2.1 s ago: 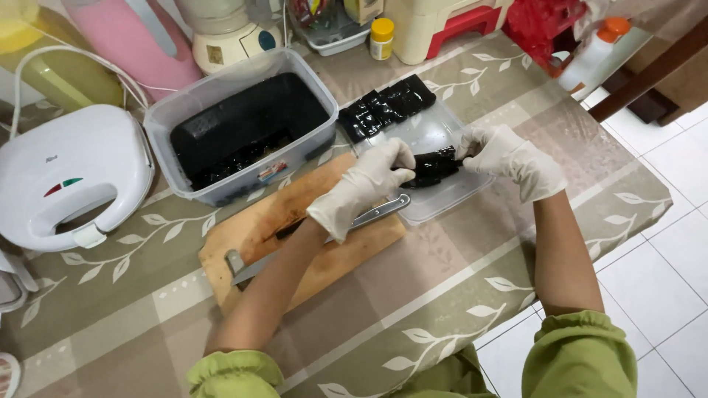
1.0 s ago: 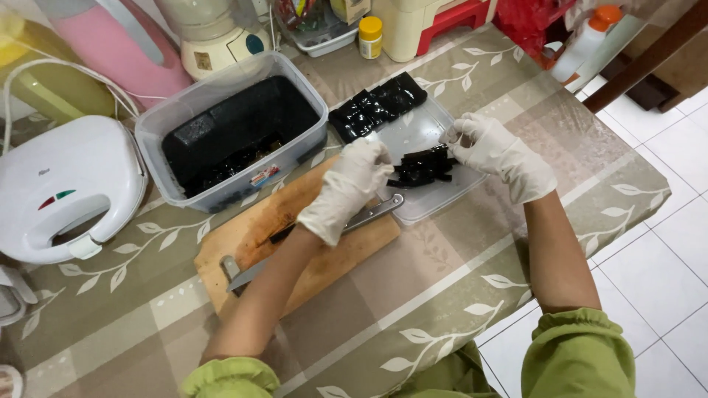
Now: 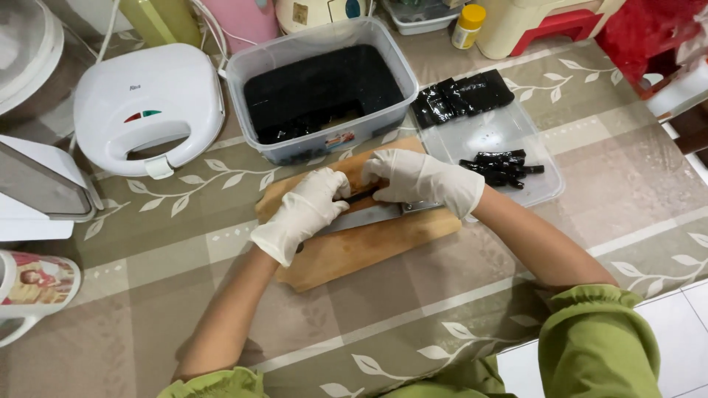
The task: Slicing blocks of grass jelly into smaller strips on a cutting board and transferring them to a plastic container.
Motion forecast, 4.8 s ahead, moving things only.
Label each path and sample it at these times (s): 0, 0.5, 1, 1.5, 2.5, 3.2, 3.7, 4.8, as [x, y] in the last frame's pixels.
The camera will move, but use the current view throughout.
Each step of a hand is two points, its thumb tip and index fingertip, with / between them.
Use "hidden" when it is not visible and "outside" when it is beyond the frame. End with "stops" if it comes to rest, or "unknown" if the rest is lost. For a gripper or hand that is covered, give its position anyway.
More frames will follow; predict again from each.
black grass jelly strip: [358, 196] [359, 196] [371, 183] [504, 155] [547, 165] hidden hidden hidden
flat black grass jelly slab: hidden hidden hidden hidden hidden [462, 100] [458, 94] [474, 88]
left hand: [345, 207]/[343, 194] [349, 206]/[344, 190] [362, 191]/[361, 184] [481, 165]/[479, 156] [523, 176]/[524, 167] [451, 93]/[451, 77] [446, 97]/[445, 80] [473, 87]/[476, 81]
right hand: [377, 201]/[367, 180] [375, 201]/[367, 190] [375, 193]/[363, 170] [501, 157]/[497, 149] [539, 174]/[541, 168] [482, 123]/[487, 107] [453, 113]/[464, 100] [465, 109]/[472, 97]

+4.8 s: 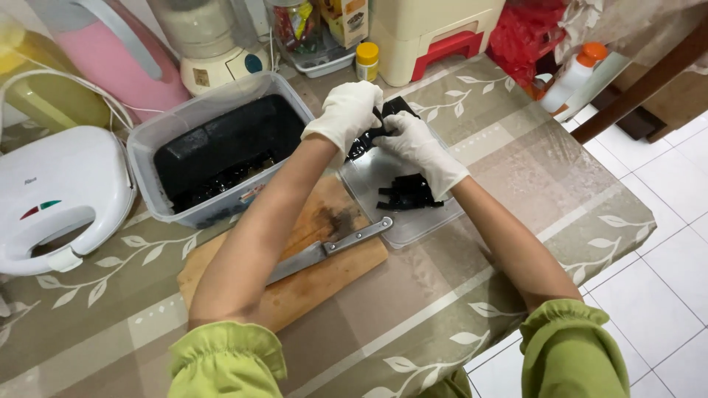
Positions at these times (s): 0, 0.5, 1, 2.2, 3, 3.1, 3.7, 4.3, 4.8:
kitchen knife: [310, 255] [310, 255] [310, 255] [310, 255] [310, 255] [302, 261] [298, 210] [300, 212] [301, 216]
flat black grass jelly slab: [377, 122] [306, 221] [270, 238] [269, 242] [252, 251] stops
left hand: [374, 122]/[376, 116] [295, 229]/[293, 217] [254, 247]/[240, 243] [256, 264]/[244, 243] [230, 252]/[214, 231] [226, 248]/[212, 232] [255, 252]/[239, 266] [314, 271]/[291, 236] [313, 271]/[291, 236]
right hand: [376, 141]/[381, 129] [319, 223]/[313, 211] [290, 231]/[291, 219] [297, 243]/[293, 216] [322, 269]/[310, 251] [326, 263]/[310, 250] [324, 210]/[308, 204] [306, 213]/[303, 207] [304, 216]/[306, 210]

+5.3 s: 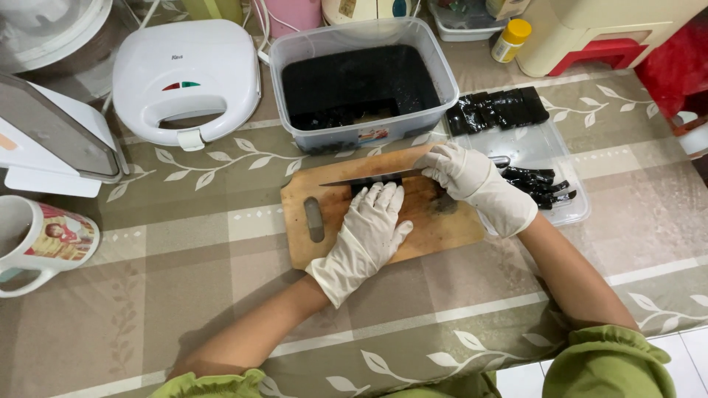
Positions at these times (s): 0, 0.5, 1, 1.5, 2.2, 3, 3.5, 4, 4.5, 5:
right hand: [417, 173]/[420, 168] [428, 180]/[420, 167] [424, 180]/[418, 172] [440, 183]/[435, 173] [438, 172]/[432, 168] [430, 178]/[433, 177] [441, 187]/[432, 176] [434, 185]/[425, 178] [432, 190]/[423, 180] [445, 183]/[444, 178]

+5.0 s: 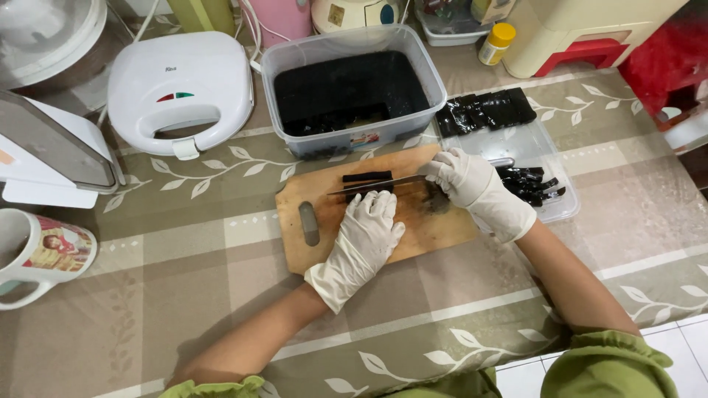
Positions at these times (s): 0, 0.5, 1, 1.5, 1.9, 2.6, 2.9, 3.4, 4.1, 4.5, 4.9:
kitchen knife: [416, 178] [414, 188] [393, 212] stops
black grass jelly strip: [367, 177] [367, 177] [367, 177] [367, 177] [367, 177] [372, 176] [370, 174] [356, 167] [389, 167] [533, 173] [532, 176]
black grass jelly strip: [368, 184] [368, 184] [368, 184] [368, 184] [368, 184] [368, 184] [368, 184] [368, 184] [540, 176] [535, 180] [531, 183]
left hand: [403, 224]/[393, 195] [399, 215]/[401, 198] [371, 187]/[364, 170] [367, 187]/[360, 176] [367, 186]/[362, 175] [367, 183]/[366, 172] [364, 169]/[363, 162] [354, 161]/[354, 151] [397, 178]/[397, 167] [505, 184]/[507, 171] [499, 187]/[500, 177]
right hand: [438, 183]/[436, 179] [444, 196]/[437, 188] [416, 216]/[400, 208] [409, 221]/[400, 213] [408, 210]/[401, 196] [391, 189]/[388, 174] [386, 187]/[382, 176] [392, 181]/[387, 171] [534, 182]/[531, 170] [554, 187]/[551, 174] [546, 192]/[545, 176]

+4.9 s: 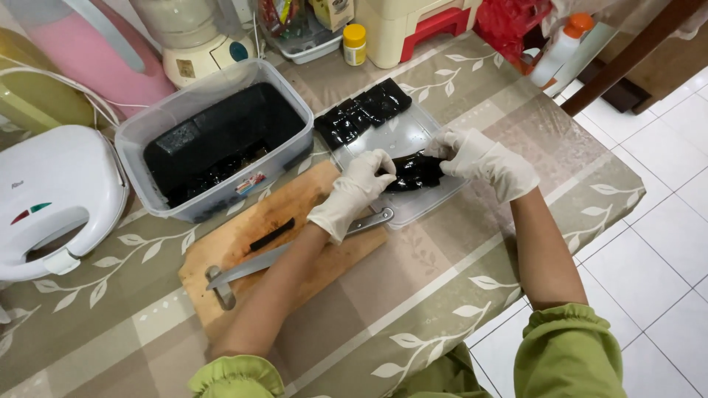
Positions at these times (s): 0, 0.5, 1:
left hand: [394, 181]/[392, 171] [375, 181]/[374, 172] [267, 236]/[265, 224]
right hand: [438, 170]/[432, 155] [434, 158]/[427, 147] [338, 205]/[325, 194]

